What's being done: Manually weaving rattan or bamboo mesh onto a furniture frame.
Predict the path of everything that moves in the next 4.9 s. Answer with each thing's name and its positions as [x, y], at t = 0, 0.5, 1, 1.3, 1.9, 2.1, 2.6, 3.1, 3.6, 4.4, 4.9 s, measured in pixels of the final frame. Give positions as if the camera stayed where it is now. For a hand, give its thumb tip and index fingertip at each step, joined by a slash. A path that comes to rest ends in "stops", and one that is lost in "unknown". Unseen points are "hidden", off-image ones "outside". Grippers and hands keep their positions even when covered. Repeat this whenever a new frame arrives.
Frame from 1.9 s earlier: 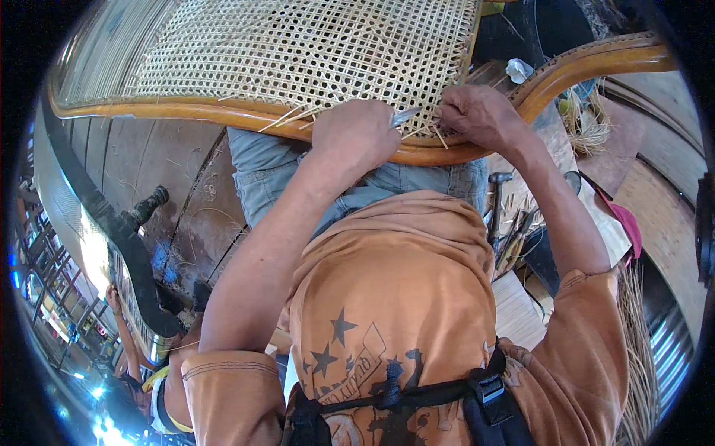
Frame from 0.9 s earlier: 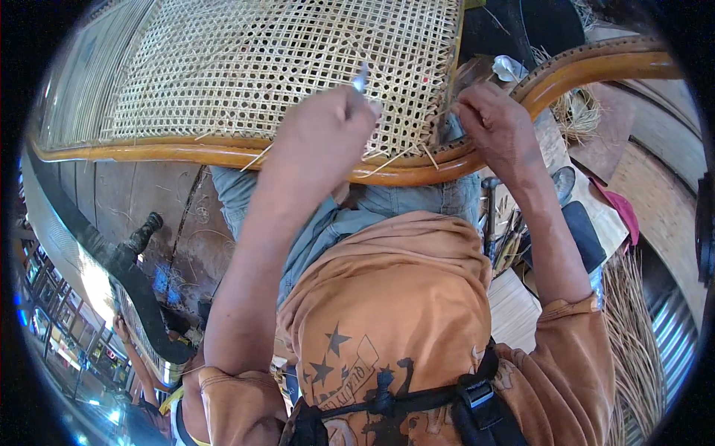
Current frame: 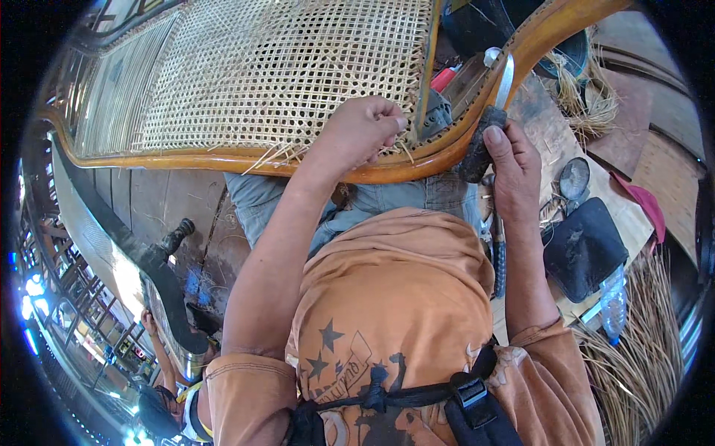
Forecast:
knife with black wrapped handle: [493, 117] [493, 115] [492, 112] [496, 110] [490, 107] [473, 113] [448, 124] [441, 129] [436, 131] [433, 131] [430, 129]
left hand: [404, 121]/[402, 125] [361, 84]/[362, 93] [390, 107]/[392, 112] [404, 117]/[406, 115] [412, 112]/[406, 126] [396, 122]/[383, 138] [388, 124]/[382, 137] [387, 128]/[378, 140] [381, 128]/[371, 136] [383, 118]/[372, 129] [382, 125]/[381, 131]
right hand: [488, 130]/[477, 120] [488, 124]/[477, 120] [489, 122]/[482, 114] [488, 122]/[481, 113] [489, 119]/[480, 114] [477, 133]/[469, 123] [457, 126]/[469, 128] [433, 114]/[450, 120] [433, 119]/[450, 124] stops

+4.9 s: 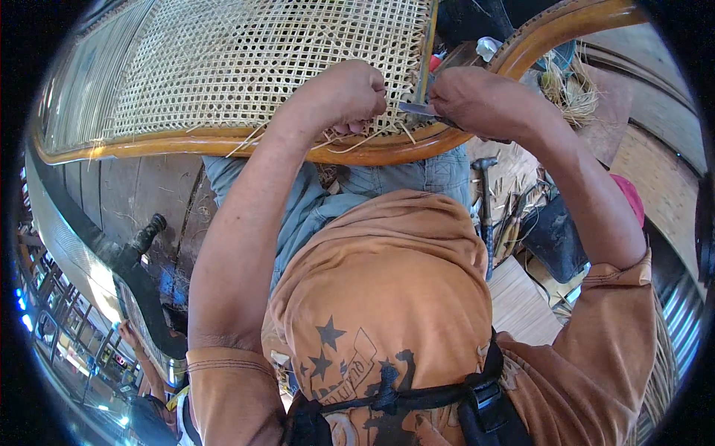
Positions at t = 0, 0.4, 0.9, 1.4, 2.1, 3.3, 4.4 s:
knife with black wrapped handle: [430, 111] [431, 111] [433, 110] [432, 110] [431, 108] [415, 83] [425, 77]
left hand: [379, 106]/[377, 112] [375, 104]/[370, 112] [375, 102]/[377, 110] [371, 105]/[370, 115] [384, 100]/[379, 102] [387, 100]/[383, 97] [344, 122]/[334, 119]
right hand: [435, 105]/[450, 106] [432, 109]/[449, 107] [434, 106]/[448, 107] [440, 104]/[449, 106] [444, 103]/[449, 105] [420, 100]/[429, 97] [429, 88]/[441, 90]

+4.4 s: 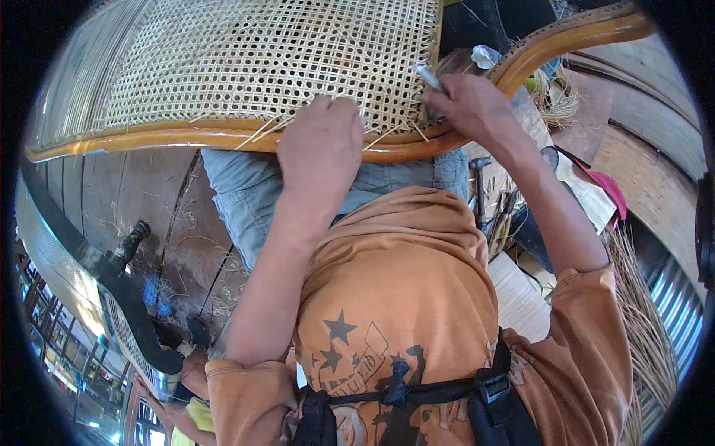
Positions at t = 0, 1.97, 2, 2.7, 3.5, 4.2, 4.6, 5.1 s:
knife with black wrapped handle: [433, 81] [411, 97] [409, 95] [430, 93] [508, 103] [456, 182] [350, 153] [346, 165]
left hand: [359, 120]/[347, 117] [365, 136]/[355, 142] [366, 136]/[356, 142] [373, 136]/[364, 141] [417, 106]/[383, 96] [461, 200]/[452, 164] [358, 159]/[358, 153] [337, 173]/[343, 152]
right hand: [438, 92]/[446, 94] [423, 106]/[428, 105] [424, 106]/[427, 105] [434, 103]/[440, 98] [486, 105]/[492, 111] [449, 177]/[449, 140] [486, 209]/[486, 209] [452, 231]/[445, 232]

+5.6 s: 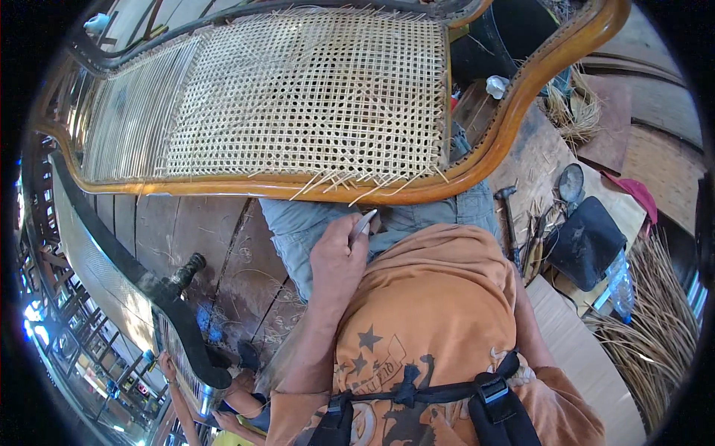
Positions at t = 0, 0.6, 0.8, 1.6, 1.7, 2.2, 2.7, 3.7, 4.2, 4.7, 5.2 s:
knife with black wrapped handle: [360, 226] [382, 202] [385, 206] [390, 216] [391, 217] [357, 246] [354, 213] [338, 222] [425, 123] [441, 130] [408, 135]
black-handled metal scissors: hidden [523, 248] [499, 236] [442, 220] [441, 221] [429, 219] [425, 217] [510, 237] [508, 229] [493, 188] [513, 196]
left hand: [364, 227]/[359, 220] [393, 199]/[386, 206] [389, 211]/[386, 207] [392, 221]/[390, 215] [391, 223]/[389, 217] [371, 239]/[359, 227] [360, 206]/[351, 193] [353, 219]/[350, 222] [430, 136]/[424, 140] [438, 140]/[432, 145] [412, 152]/[396, 146]
right hand: [501, 262]/[496, 259] [517, 252]/[513, 230] [489, 245]/[485, 226] [435, 220]/[456, 219] [436, 222]/[456, 220] [423, 215]/[426, 206] [416, 214]/[417, 203] [490, 226]/[501, 235] [497, 206]/[504, 213] [457, 177]/[486, 190] [488, 183]/[501, 188]

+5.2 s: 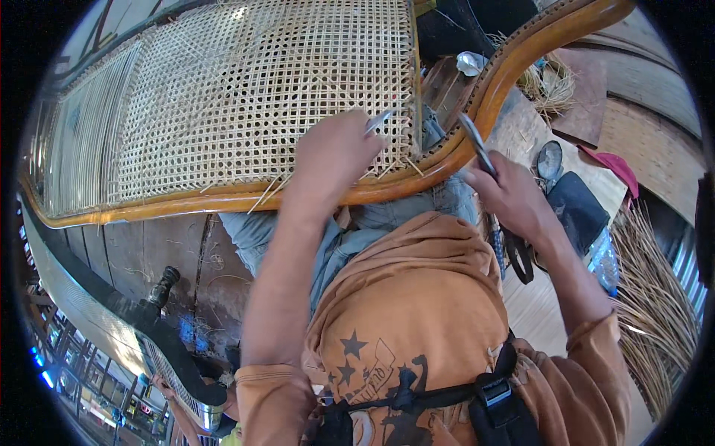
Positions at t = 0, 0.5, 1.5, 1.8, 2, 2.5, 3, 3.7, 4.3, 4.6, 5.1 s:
knife with black wrapped handle: [374, 123] [451, 165] [453, 179] [459, 176] [458, 177] [461, 179] [456, 131] [450, 126] [457, 128] [449, 127] [442, 124]
black-handled metal scissors: [492, 178] [487, 215] [503, 234] stops
left hand: [379, 141]/[361, 135] [474, 163]/[469, 173] [394, 125]/[392, 118] [401, 138]/[406, 125] [400, 137]/[403, 126] [402, 135]/[403, 126] [401, 131]/[398, 127] [396, 133]/[397, 124] stops
right hand: [467, 172]/[481, 174] [456, 227]/[442, 200] [447, 200]/[454, 175] [454, 195]/[460, 173] [451, 195]/[458, 173] [456, 201]/[461, 175] [488, 155]/[468, 126] [476, 145]/[453, 130] [494, 136]/[466, 116] [485, 133]/[459, 119] [482, 133]/[456, 117]

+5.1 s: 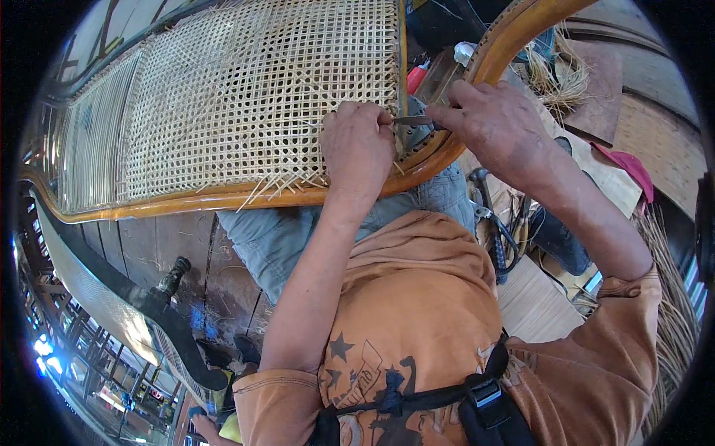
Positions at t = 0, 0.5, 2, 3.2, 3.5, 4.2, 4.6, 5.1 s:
knife with black wrapped handle: [425, 120] [413, 120] [513, 88] [245, 202] [214, 223] [214, 111] [219, 129] [215, 162]
left hand: [381, 129]/[380, 120] [379, 126]/[378, 116] [412, 167]/[392, 134] [293, 206]/[294, 200] [244, 217]/[248, 208] [214, 121]/[207, 113] [221, 141]/[216, 140] [211, 179]/[208, 172]
right hand: [468, 128]/[440, 113] [453, 123]/[440, 118] [520, 120]/[517, 65] [391, 210]/[386, 186] [284, 201]/[279, 160] [295, 179]/[300, 173] [282, 132]/[289, 144] [267, 48]/[264, 41]

